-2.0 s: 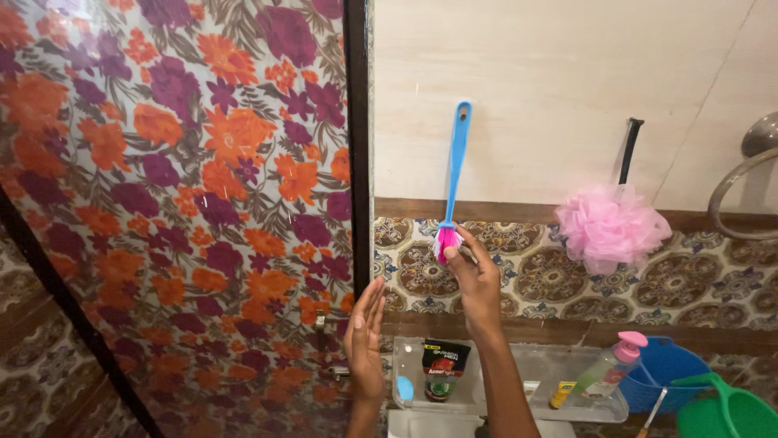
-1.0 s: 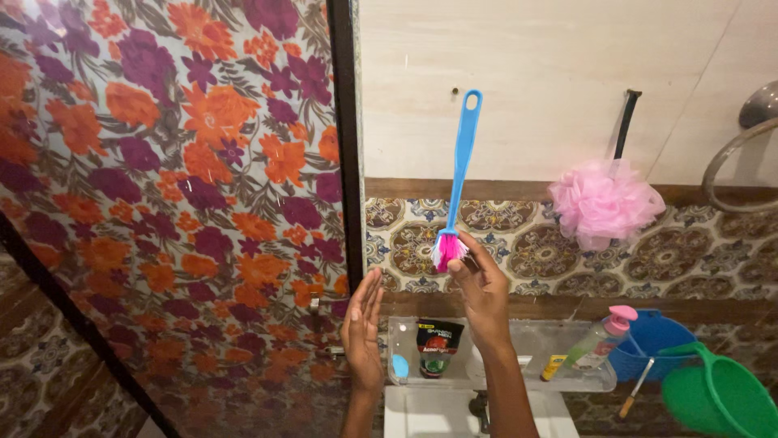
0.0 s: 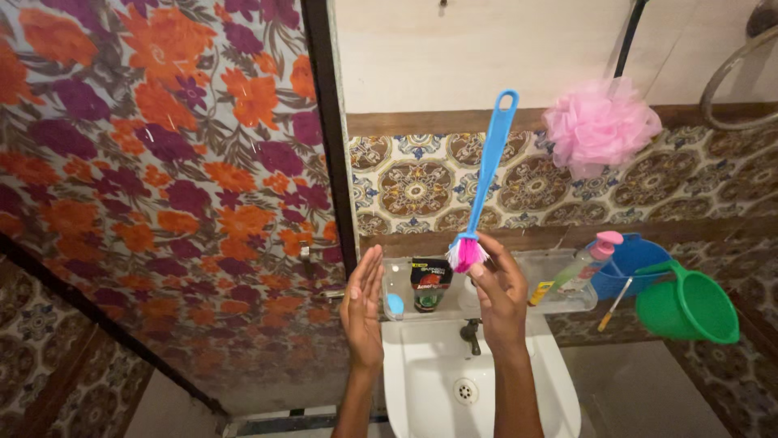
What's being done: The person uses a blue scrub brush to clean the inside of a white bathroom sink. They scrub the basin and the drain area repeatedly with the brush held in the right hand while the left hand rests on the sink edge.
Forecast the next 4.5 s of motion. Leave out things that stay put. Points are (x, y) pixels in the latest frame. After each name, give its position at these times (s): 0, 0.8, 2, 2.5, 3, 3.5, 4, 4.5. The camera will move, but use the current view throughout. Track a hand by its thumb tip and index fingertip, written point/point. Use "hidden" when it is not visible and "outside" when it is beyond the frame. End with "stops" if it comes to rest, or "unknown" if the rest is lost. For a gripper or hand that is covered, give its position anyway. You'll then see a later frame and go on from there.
blue scrub brush with pink and white bristles: (485, 183) (583, 313) (604, 367) (617, 372) (579, 358) (555, 360) (532, 372) (519, 384)
left hand: (356, 285)/(370, 250) (357, 299)/(378, 270) (404, 365)/(416, 328) (435, 395)/(441, 355) (440, 398)/(442, 359) (426, 386)/(434, 355) (410, 384)/(422, 360) (414, 387)/(426, 368)
right hand: (476, 270)/(478, 238) (500, 315)/(506, 289) (558, 350)/(537, 345) (575, 363)/(554, 357) (551, 357)/(527, 360) (525, 358)/(506, 359) (505, 369)/(492, 372) (496, 386)/(488, 388)

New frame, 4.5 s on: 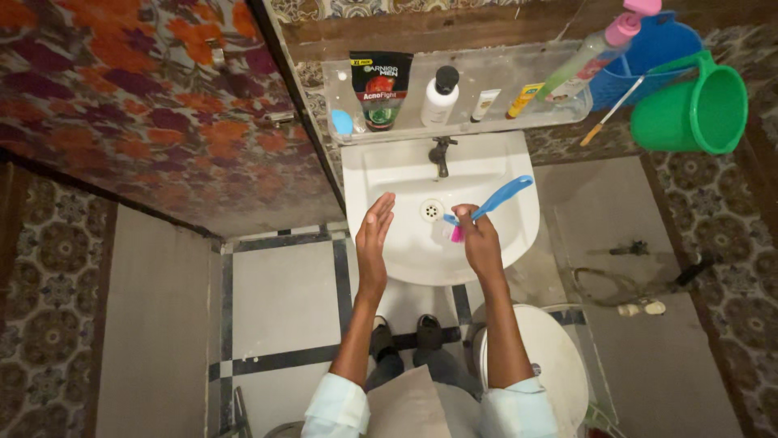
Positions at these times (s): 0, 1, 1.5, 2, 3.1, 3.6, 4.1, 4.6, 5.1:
blue scrub brush with pink and white bristles: (486, 207) (442, 223) (435, 224) (431, 226) (407, 211) (419, 220) (443, 223) (435, 220) (446, 209)
left hand: (370, 214)/(387, 194) (369, 221)/(380, 216) (369, 222)/(379, 218) (369, 220)/(379, 216) (386, 220)/(387, 217) (384, 220)/(385, 216) (387, 216)/(386, 209) (388, 207)/(378, 193) (385, 206)/(377, 192)
right hand: (462, 210)/(454, 211) (435, 222)/(432, 224) (430, 226)/(430, 224) (427, 239)/(425, 226) (406, 233)/(406, 221) (405, 234)/(412, 234) (458, 239)/(457, 227) (449, 226)/(445, 220) (458, 220)/(457, 210)

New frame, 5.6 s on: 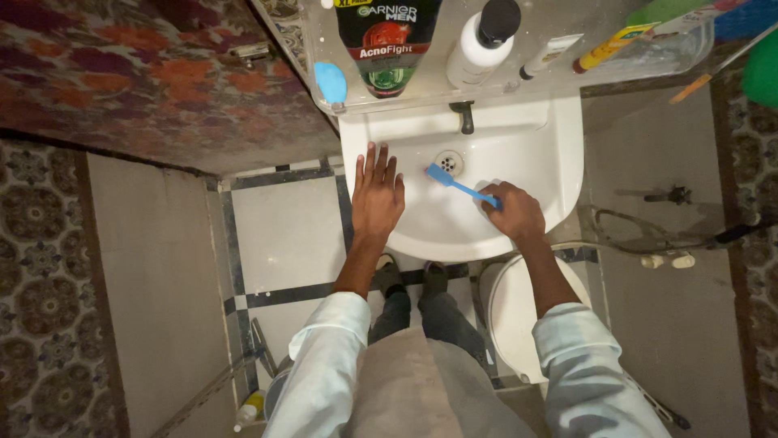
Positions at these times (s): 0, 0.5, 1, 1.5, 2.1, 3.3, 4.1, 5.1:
blue scrub brush with pink and white bristles: (468, 191) (479, 171) (471, 193) (482, 179) (466, 193) (481, 171) stops
left hand: (398, 177)/(393, 158) (400, 179)/(392, 165) (400, 178)/(382, 149) (410, 176)/(376, 142) (411, 179)/(379, 144) stops
right hand: (484, 205)/(484, 194) (493, 190)/(491, 170) (485, 207)/(476, 191) (494, 198)/(492, 178) (491, 212)/(482, 194) (505, 192)/(507, 177) stops

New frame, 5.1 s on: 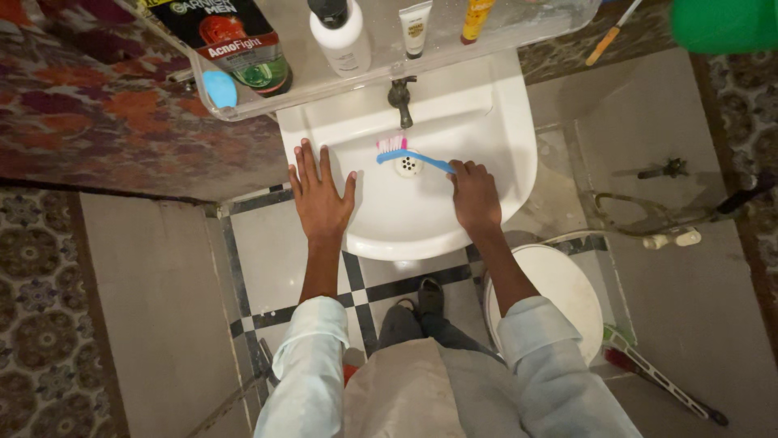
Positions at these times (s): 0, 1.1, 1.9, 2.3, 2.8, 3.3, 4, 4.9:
blue scrub brush with pink and white bristles: (425, 159) (424, 163) (413, 171) (412, 168) (412, 162) (408, 163) (410, 163) (403, 176)
left hand: (353, 173)/(322, 146) (338, 169)/(313, 141) stops
right hand: (450, 174)/(452, 166) (450, 180)/(454, 174) (444, 177)/(443, 170) (447, 187)/(444, 166) (447, 181)/(446, 166) (440, 182)/(441, 167) (441, 183)/(443, 167) (438, 194)/(428, 176)

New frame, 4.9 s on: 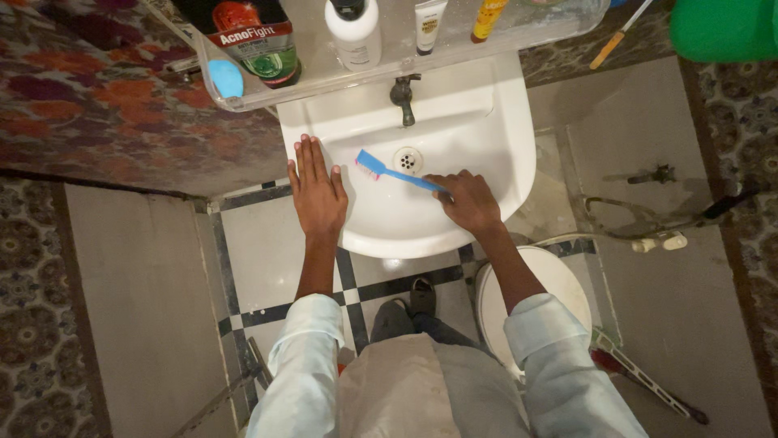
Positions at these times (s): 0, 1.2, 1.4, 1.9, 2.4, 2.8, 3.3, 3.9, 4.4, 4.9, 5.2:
blue scrub brush with pink and white bristles: (402, 176) (411, 190) (415, 178) (414, 183) (411, 203) (414, 193) (418, 182) (422, 182) (415, 206) (415, 205) (417, 194)
right hand: (437, 195)/(427, 177) (445, 197)/(432, 184) (446, 191)/(435, 177) (438, 196)/(430, 182) (438, 210)/(432, 202) (438, 203)/(432, 192) (446, 198)/(436, 184) (449, 197)/(440, 183) (442, 211)/(436, 205) (438, 209)/(441, 203) (440, 203)/(442, 194)

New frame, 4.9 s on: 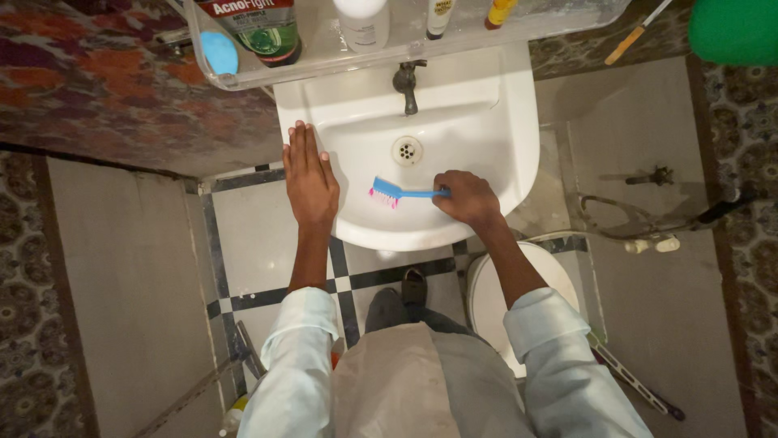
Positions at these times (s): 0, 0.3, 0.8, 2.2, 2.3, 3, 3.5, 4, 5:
blue scrub brush with pink and white bristles: (413, 193) (416, 182) (435, 157) (424, 161) (429, 155) (420, 161) (403, 165) (380, 181) (389, 187)
right hand: (437, 199)/(439, 193) (438, 192)/(441, 183) (455, 177)/(457, 167) (448, 181)/(444, 163) (450, 177)/(450, 161) (443, 179)/(440, 165) (418, 186)/(418, 171) (408, 200)/(396, 179) (415, 204)/(405, 192)

